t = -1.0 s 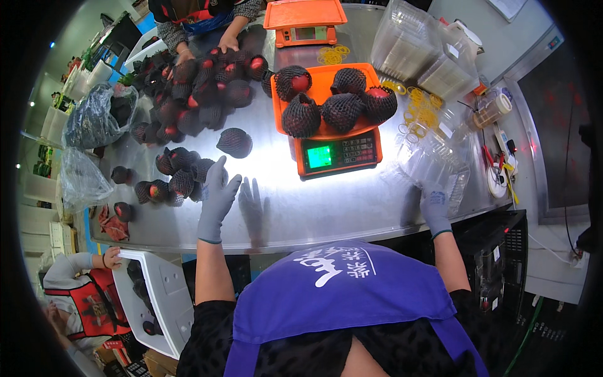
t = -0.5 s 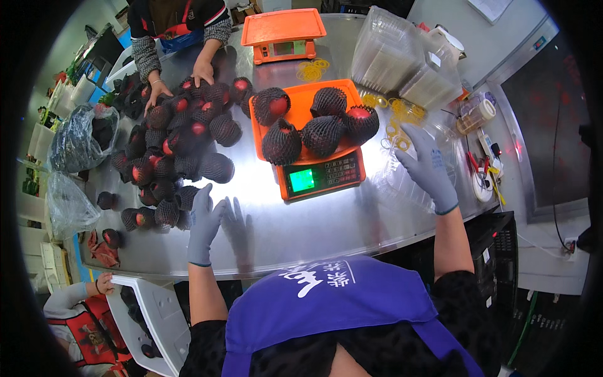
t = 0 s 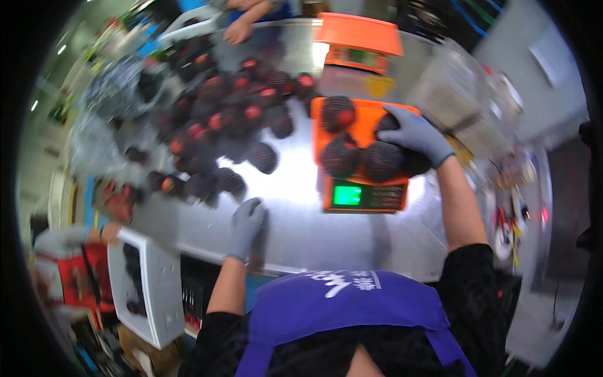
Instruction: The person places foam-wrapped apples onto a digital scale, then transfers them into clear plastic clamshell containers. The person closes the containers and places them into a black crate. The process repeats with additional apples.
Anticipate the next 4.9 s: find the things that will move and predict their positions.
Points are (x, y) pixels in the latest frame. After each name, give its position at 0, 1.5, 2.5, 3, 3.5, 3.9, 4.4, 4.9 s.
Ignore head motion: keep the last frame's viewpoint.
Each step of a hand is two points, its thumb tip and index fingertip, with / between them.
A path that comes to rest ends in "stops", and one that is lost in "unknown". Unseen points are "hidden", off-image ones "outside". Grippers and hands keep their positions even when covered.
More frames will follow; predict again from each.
apple in black foam net: (389, 127) (312, 105) stops
apple in black foam net: hidden (182, 136) (389, 124) stops
left hand: (261, 206)/(259, 200) (204, 142)/(188, 121) (391, 109)/(387, 78) (266, 197)/(268, 194) (252, 198)/(259, 201) (256, 196)/(262, 200) (251, 194)/(255, 196) (257, 191)/(261, 195)
right hand: (385, 134)/(388, 106) (321, 239)/(322, 222) (316, 239)/(314, 227) (318, 239)/(315, 228) (317, 240)/(314, 229) (327, 248)/(322, 235) (349, 261)/(343, 250) (352, 256)/(350, 249)

